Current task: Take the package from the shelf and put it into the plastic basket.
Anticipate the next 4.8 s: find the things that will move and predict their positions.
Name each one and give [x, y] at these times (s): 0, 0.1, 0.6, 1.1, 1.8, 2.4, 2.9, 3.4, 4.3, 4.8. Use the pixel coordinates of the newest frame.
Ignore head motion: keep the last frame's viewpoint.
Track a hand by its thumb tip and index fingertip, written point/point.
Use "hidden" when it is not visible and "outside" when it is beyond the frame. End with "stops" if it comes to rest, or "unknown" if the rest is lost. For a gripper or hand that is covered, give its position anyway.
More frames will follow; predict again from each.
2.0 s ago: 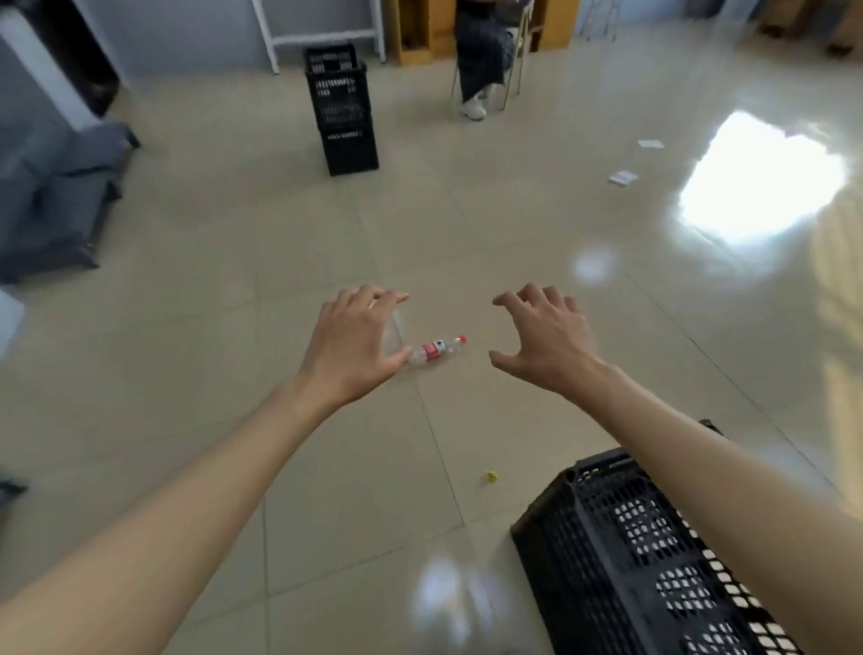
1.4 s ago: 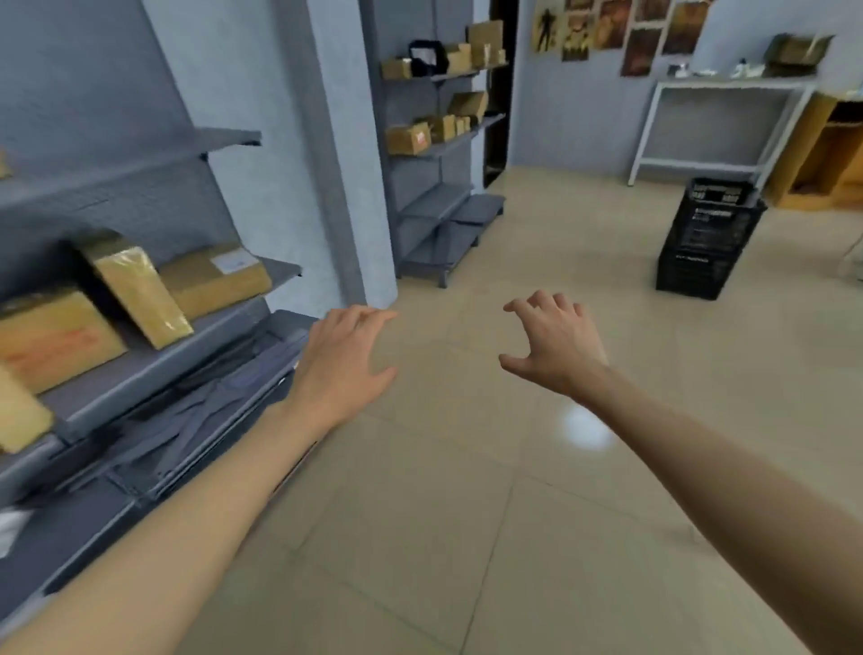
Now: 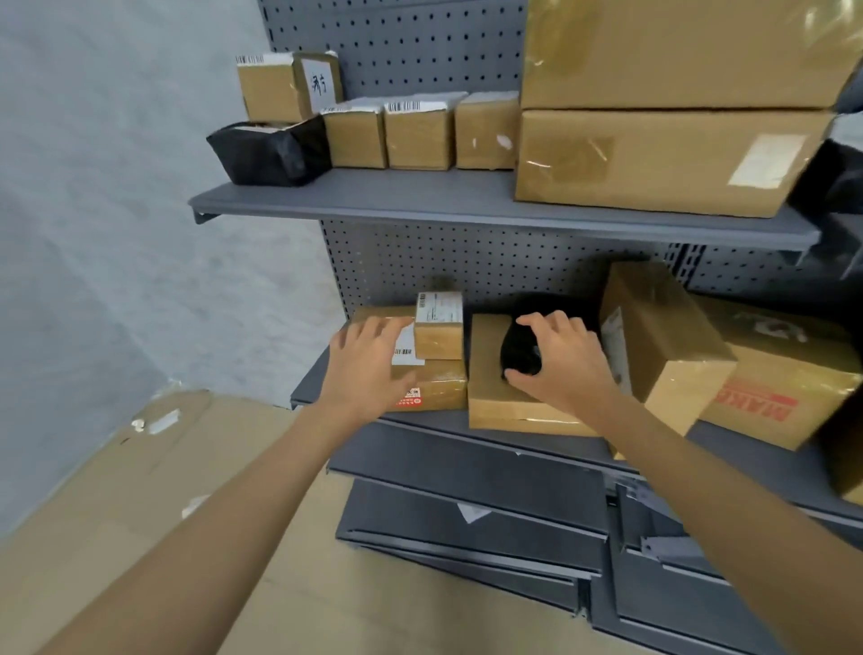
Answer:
small cardboard box with white labels: [440, 325] [440, 325] [429, 312] [411, 299] [370, 302] [367, 295] [374, 300] [348, 294] [343, 319] [347, 319]
flat cardboard box with red sticker: [411, 367] [411, 367] [411, 367] [411, 367] [411, 367] [394, 349] [393, 352] [398, 356] stops
left hand: [420, 365]/[408, 313] [415, 357]/[401, 308] [410, 338]/[404, 299] [413, 331]/[401, 285] [349, 313]/[360, 282] [350, 310]/[358, 272] [359, 305]/[364, 295] [335, 300]/[343, 278] [317, 327]/[341, 296] [339, 340]/[350, 300]
right hand: [503, 366]/[519, 314] [482, 359]/[498, 307] [430, 349]/[466, 314] [411, 337]/[438, 293] [403, 330]/[424, 299] [420, 371]/[454, 344] [417, 373]/[462, 358] [417, 386]/[467, 372] stops

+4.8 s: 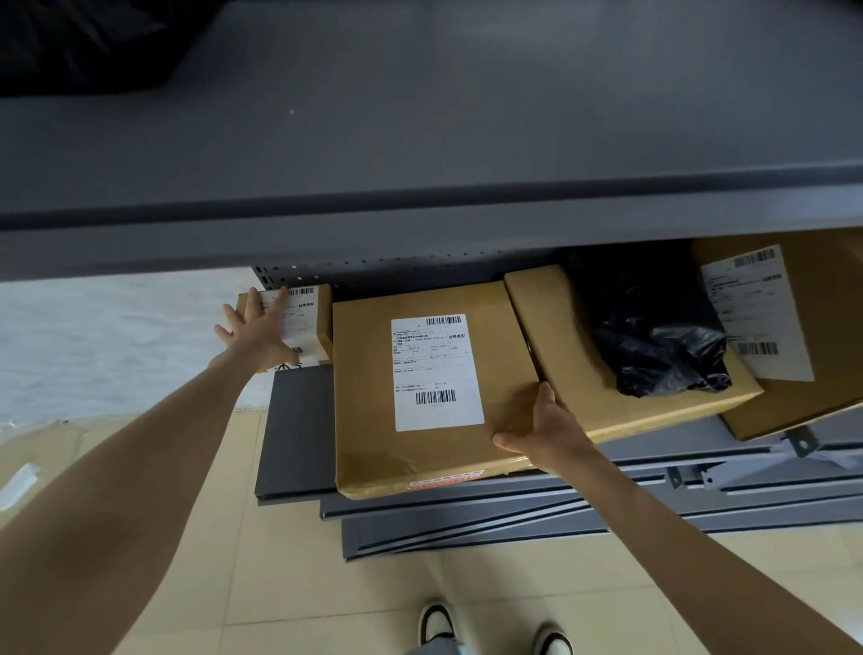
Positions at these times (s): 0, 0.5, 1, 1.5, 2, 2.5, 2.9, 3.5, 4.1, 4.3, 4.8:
flat cardboard box with red sticker: [434, 386] [435, 386] [444, 402] [442, 376] [441, 387] [434, 373] [438, 371] [452, 403] stops
black plastic mailer bag: [647, 319] [647, 319] [647, 319] [647, 319] [647, 319] [647, 319] [647, 319] [680, 264] [597, 307] [495, 312] [434, 308]
left hand: [294, 364]/[286, 290] [324, 346]/[325, 345] [386, 406]/[355, 385] [372, 398]/[324, 356] [379, 415]/[344, 374] [377, 393]/[345, 355] [387, 380]/[338, 330] [577, 378]/[540, 307] [532, 333]/[499, 318] [434, 327]/[416, 332] [371, 316]/[353, 314]
right hand: [490, 434]/[544, 377] [492, 438]/[542, 380] [505, 445]/[554, 393] [507, 455]/[555, 386] [501, 453]/[555, 394] [492, 428]/[539, 378] [556, 384]/[575, 362] [721, 316]/[709, 281] [712, 248]/[672, 262] [606, 314]/[591, 307] [517, 352]/[502, 306]

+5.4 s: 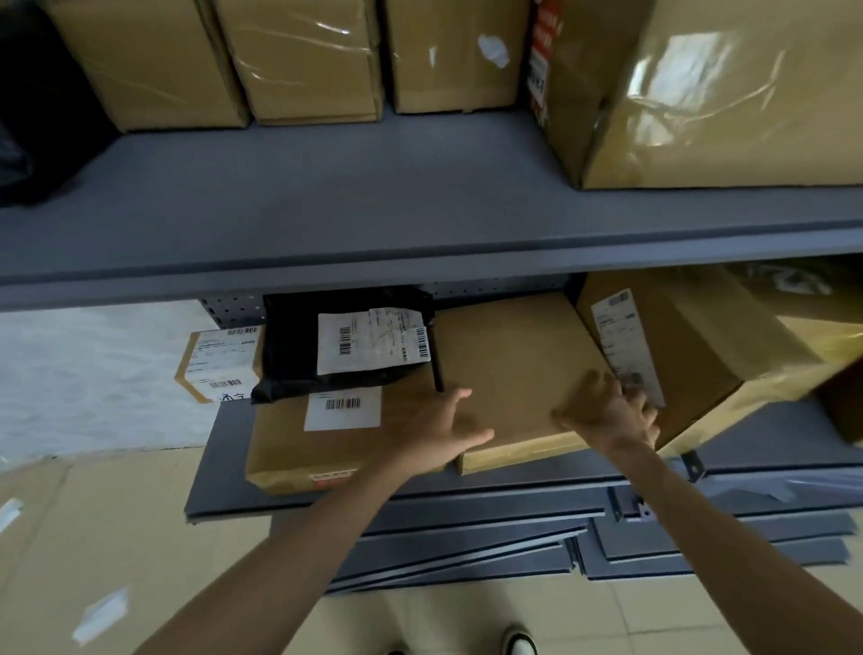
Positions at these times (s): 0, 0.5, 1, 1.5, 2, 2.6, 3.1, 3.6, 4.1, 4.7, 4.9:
flat cardboard box with handwritten note: [523, 378] [536, 374] [565, 355] [566, 354] [581, 364] [581, 352] [547, 343] [547, 400] outside hidden hidden
left hand: [497, 432]/[472, 390] [511, 396]/[460, 380] [540, 313]/[518, 314] [527, 300]/[514, 314] [480, 399]/[452, 361] [498, 417]/[490, 386] [483, 429]/[425, 356] [450, 526]/[406, 415] outside/[533, 582] unknown
right hand: [551, 415]/[608, 376] [539, 452]/[565, 385] [498, 438]/[527, 341] [497, 427]/[525, 353] [598, 367]/[665, 312] [682, 346]/[714, 321] [640, 385]/[675, 324] [622, 521]/[695, 470] outside unknown

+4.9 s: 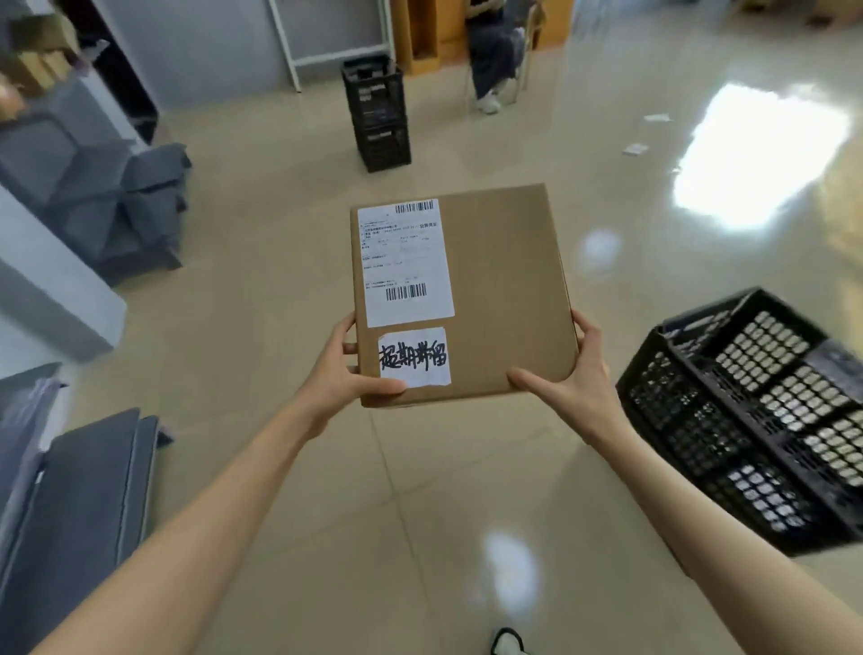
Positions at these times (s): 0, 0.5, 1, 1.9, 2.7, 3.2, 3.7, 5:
flat cardboard box with handwritten note: [462, 294] [785, 320] [805, 327] [728, 394] [719, 405] [719, 405] hidden hidden
left hand: [408, 391]/[369, 311] [712, 341]/[698, 281] [742, 307]/[752, 279] [680, 372]/[686, 347] [733, 344]/[732, 322] [665, 241]/[648, 217] [401, 326]/[362, 306] outside
right hand: [510, 372]/[567, 307] [818, 386]/outside [822, 363]/outside [726, 423]/[758, 434] [754, 369]/[794, 368] [709, 248]/[715, 226] [467, 291]/[448, 257] outside

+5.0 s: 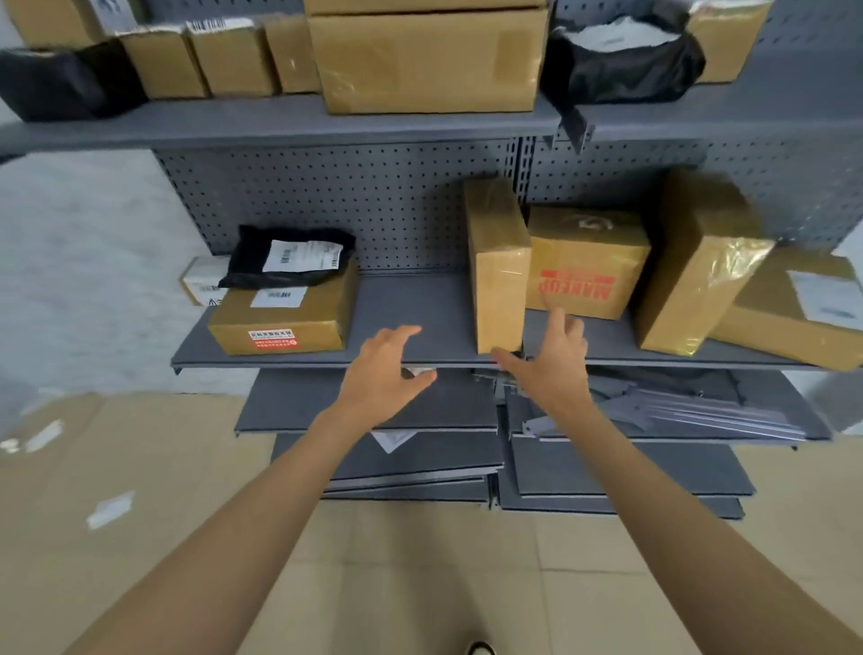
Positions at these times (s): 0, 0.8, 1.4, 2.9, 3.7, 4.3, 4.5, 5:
cardboard box with single shipping label: [498, 263] [486, 256] [422, 294] [410, 296] stops
taped cardboard box with red MAKEUP print: [585, 261] [585, 261] [585, 261] [565, 261] [537, 256] [496, 275] [489, 281] [488, 278]
left hand: [435, 368]/[419, 322] [400, 297]/[384, 273] [393, 304]/[367, 281] [522, 281]/[507, 247] [513, 243]/[476, 252] [443, 239]/[439, 236] [432, 243]/[421, 237] [487, 260]/[434, 251]
right hand: [494, 347]/[543, 296] [480, 261]/[519, 233] [458, 302]/[474, 310] [617, 237]/[631, 246] [590, 275]/[612, 264] [549, 287]/[544, 298] [532, 287]/[548, 285] [529, 269]/[557, 240]

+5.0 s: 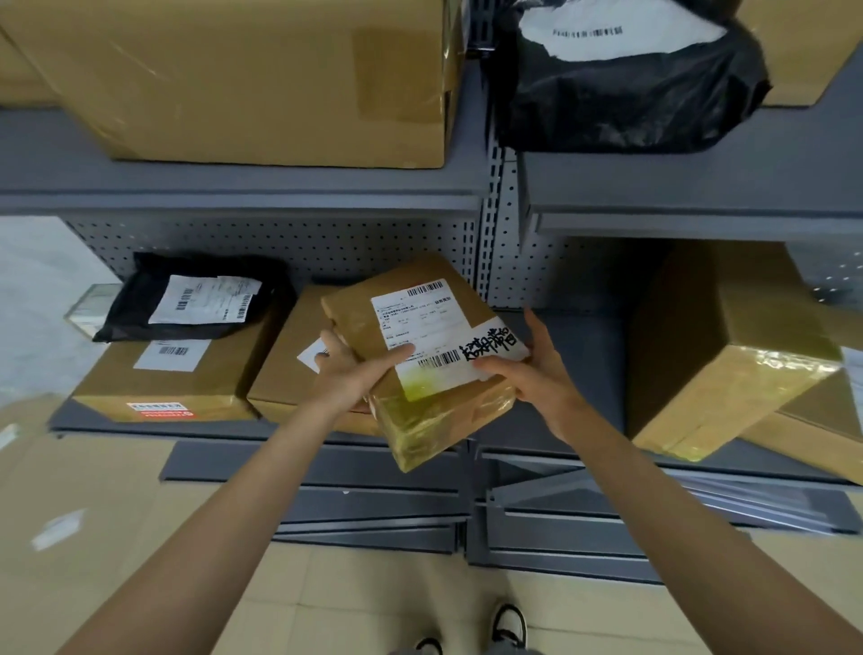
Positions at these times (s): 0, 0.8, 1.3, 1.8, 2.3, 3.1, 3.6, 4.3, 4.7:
taped cardboard box with red MAKEUP print: [425, 358] [675, 637] hidden hidden hidden hidden hidden hidden hidden
left hand: [414, 347]/[351, 321] outside/[606, 433] unknown
right hand: [472, 366]/[522, 310] outside unknown

